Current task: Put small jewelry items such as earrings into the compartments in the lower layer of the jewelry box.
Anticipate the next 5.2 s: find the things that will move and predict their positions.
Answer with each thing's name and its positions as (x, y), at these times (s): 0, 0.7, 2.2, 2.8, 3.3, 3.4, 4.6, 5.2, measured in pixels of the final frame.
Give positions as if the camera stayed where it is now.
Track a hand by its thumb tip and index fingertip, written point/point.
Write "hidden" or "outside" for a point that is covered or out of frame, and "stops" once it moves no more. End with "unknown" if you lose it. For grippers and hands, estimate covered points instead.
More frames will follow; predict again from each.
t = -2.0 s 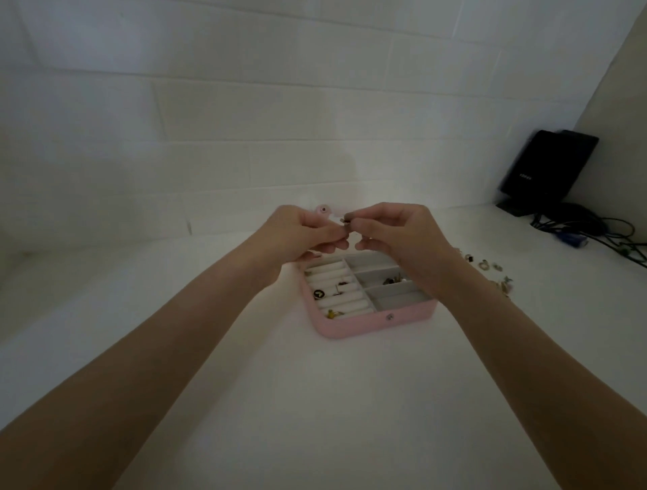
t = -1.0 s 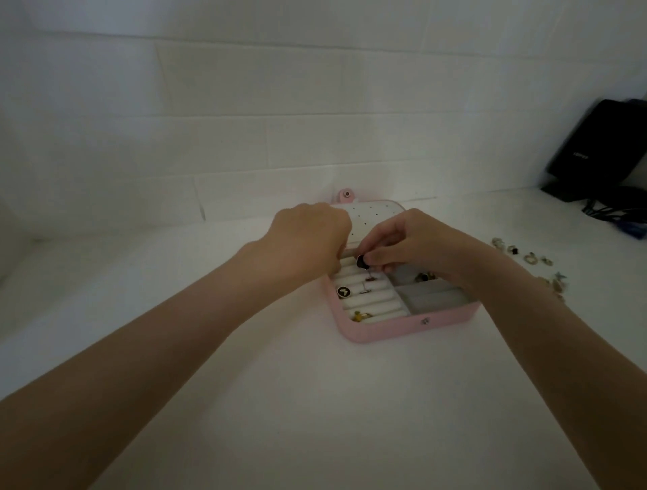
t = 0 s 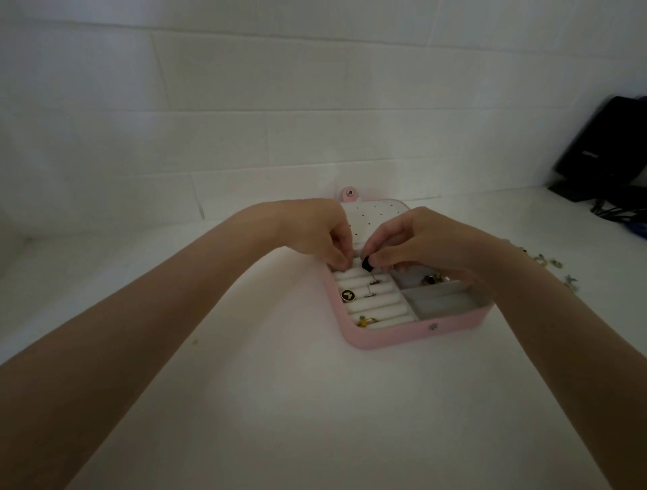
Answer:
black square earring: (367, 265) (367, 265) (350, 281) (343, 281) stops
tiny gold stud earring: hidden (339, 278) (339, 262) (333, 261) (336, 250) (334, 256) (329, 263) (330, 262)
left hand: (350, 265)/(351, 267) (347, 275)/(347, 276) (342, 257)/(337, 265) (341, 256)/(339, 265) (343, 249)/(343, 256) (340, 248)/(342, 254) (324, 262)/(334, 255) (323, 263)/(334, 255)
right hand: (367, 266)/(363, 262) (367, 267)/(362, 263) (345, 276)/(335, 274) (338, 274)/(330, 273) (337, 256)/(340, 250) (338, 257)/(341, 249) (330, 266)/(318, 262) (331, 268)/(325, 264)

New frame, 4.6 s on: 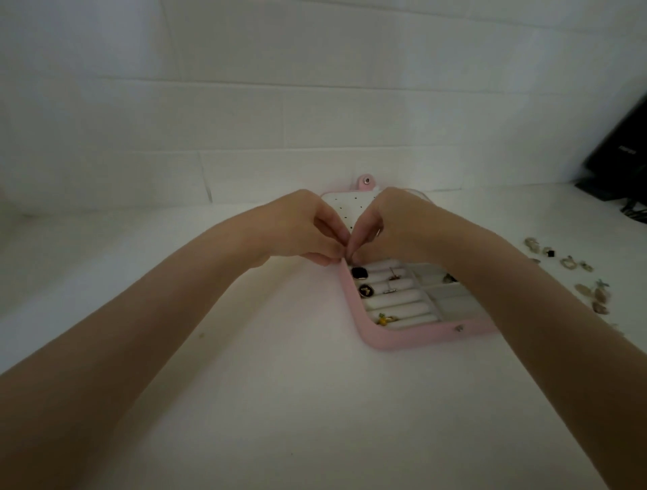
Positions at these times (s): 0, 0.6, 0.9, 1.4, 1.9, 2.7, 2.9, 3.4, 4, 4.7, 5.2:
small pinkish stud earring: (394, 277) (394, 277) (394, 277) (394, 277) (393, 277) (382, 213) (380, 209) (376, 213) (377, 222) (375, 258) (376, 259)
left hand: (340, 255)/(351, 247) (339, 255)/(351, 247) (339, 255)/(351, 248) (341, 255)/(351, 249) (367, 261)/(355, 245) (385, 222)/(387, 224) (380, 215)/(381, 217) (371, 208)/(376, 207) (373, 218)/(375, 222) (361, 259)/(368, 262) (361, 258)/(367, 263)
right hand: (346, 259)/(334, 254) (347, 261)/(340, 256) (347, 261)/(340, 258) (372, 229)/(370, 230) (385, 276)/(377, 270) (390, 215)/(379, 230) (385, 209)/(376, 223) (375, 224)/(374, 227) (377, 225)/(376, 230) (372, 256)/(380, 258) (371, 258)/(383, 260)

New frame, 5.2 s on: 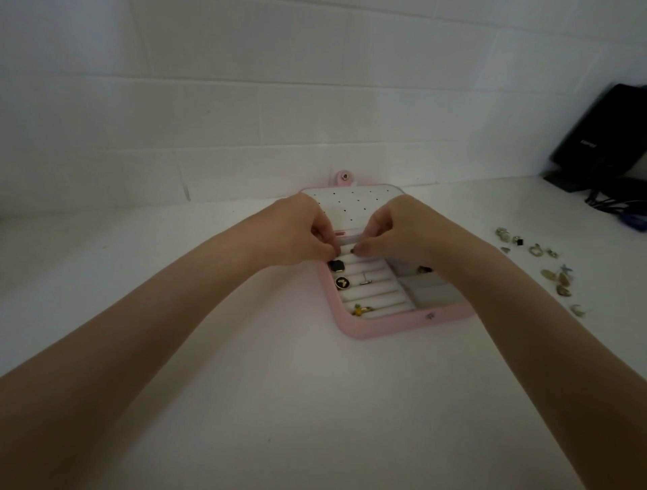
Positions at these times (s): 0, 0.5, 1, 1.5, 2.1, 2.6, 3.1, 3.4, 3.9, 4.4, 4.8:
small metallic stud earring: (365, 282) (365, 282) (365, 282) (363, 278) (356, 224) (348, 218) (333, 245) (333, 251) (336, 253) (333, 251) (346, 213)
left hand: (338, 250)/(343, 255) (339, 250)/(345, 254) (333, 244)/(346, 246) (341, 244)/(363, 247) (353, 229)/(354, 228) (348, 219)/(347, 223) (333, 246)/(339, 250) (332, 247)/(339, 251) (326, 232)/(332, 235) (330, 247)/(341, 248) (338, 234)/(345, 236)
right hand: (348, 251)/(360, 251) (347, 248)/(350, 247) (362, 229)/(366, 233) (349, 275)/(359, 273) (347, 222)/(352, 225) (350, 216)/(344, 214) (341, 246)/(334, 245) (331, 246)/(323, 245) (345, 229)/(339, 231) (334, 253)/(324, 249) (348, 221)/(341, 214)

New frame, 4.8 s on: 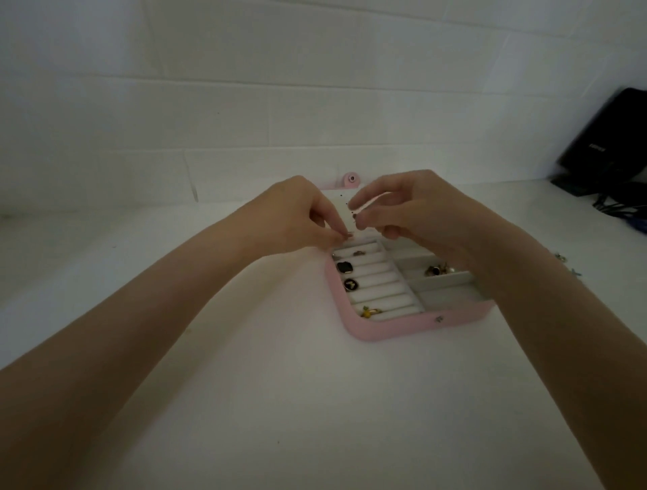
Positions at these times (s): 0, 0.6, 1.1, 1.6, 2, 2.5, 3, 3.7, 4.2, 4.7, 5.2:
small metallic stud earring: (355, 215) (368, 213) (361, 218) (368, 249) stops
silvery white earring: hidden hidden hidden hidden hidden hidden hidden (499, 245) (486, 228) (463, 218) (457, 246)
left hand: (346, 236)/(353, 238) (371, 219)/(372, 215) (360, 226)/(360, 225) (355, 249)/(369, 249) (353, 252)/(368, 250) (350, 246)/(363, 247) (472, 232)/(477, 237) (470, 233)/(484, 235) (472, 226)/(480, 215) (460, 215)/(468, 209) (444, 247)/(462, 247)
right hand: (357, 223)/(349, 216) (366, 211)/(367, 208) (360, 224)/(356, 220) (370, 250)/(367, 247) (366, 244)/(362, 245) (375, 231)/(372, 236) (480, 209)/(479, 222) (496, 240)/(490, 245) (482, 235)/(476, 226) (457, 224)/(453, 213) (474, 228)/(472, 224)

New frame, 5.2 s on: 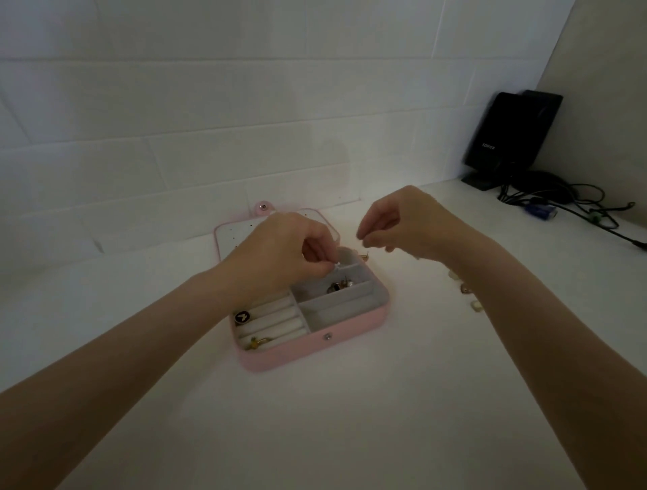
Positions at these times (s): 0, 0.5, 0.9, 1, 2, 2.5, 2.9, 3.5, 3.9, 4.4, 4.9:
silvery white earring: (337, 264) (323, 290) (323, 290) (323, 290) hidden hidden hidden hidden hidden hidden hidden
heart-shaped earring: (364, 257) (372, 253) (317, 230) (294, 232) (260, 263) (256, 296) (250, 306) (238, 336) (242, 338) stops
left hand: (333, 265)/(342, 264) (331, 267)/(338, 271) (320, 242)/(327, 236) (298, 243)/(307, 238) (250, 255)/(263, 244) (246, 300)/(250, 285) (253, 307)/(256, 288) (245, 314)/(252, 288) (243, 311)/(251, 289) (246, 312)/(255, 289) (257, 326)/(258, 285)
right hand: (364, 242)/(358, 239) (373, 253)/(370, 250) (320, 237)/(323, 230) (302, 236)/(305, 231) (269, 267)/(261, 256) (268, 302)/(253, 293) (263, 313)/(245, 305) (241, 338)/(224, 332) (240, 335)/(229, 332) (245, 327)/(245, 328) (234, 336)/(248, 331)

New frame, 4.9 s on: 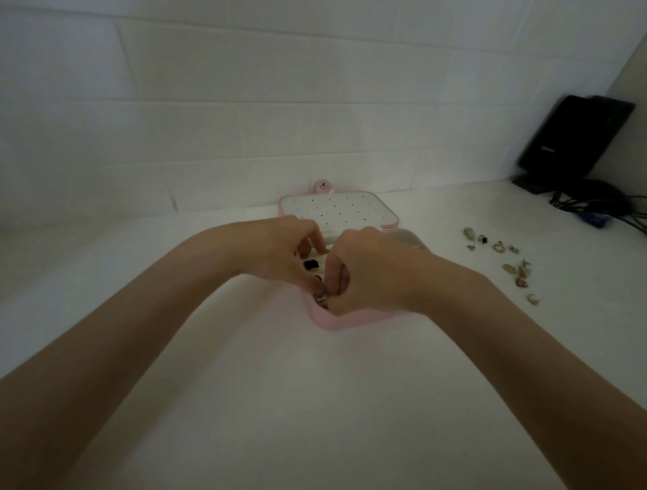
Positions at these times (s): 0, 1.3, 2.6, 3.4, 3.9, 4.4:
tiny silver stud earring: (471, 248) hidden (476, 244) (468, 234) (350, 204) (309, 234)
left hand: (329, 288)/(329, 252) (330, 291)/(329, 248) (450, 240)/(461, 240) (442, 225)/(455, 216) (351, 211)/(348, 213) (309, 228)/(311, 233)
right hand: (313, 293)/(323, 291) (358, 299)/(358, 296) (482, 242)/(464, 236) (460, 232)/(460, 234) (349, 204)/(348, 198) (311, 240)/(306, 239)

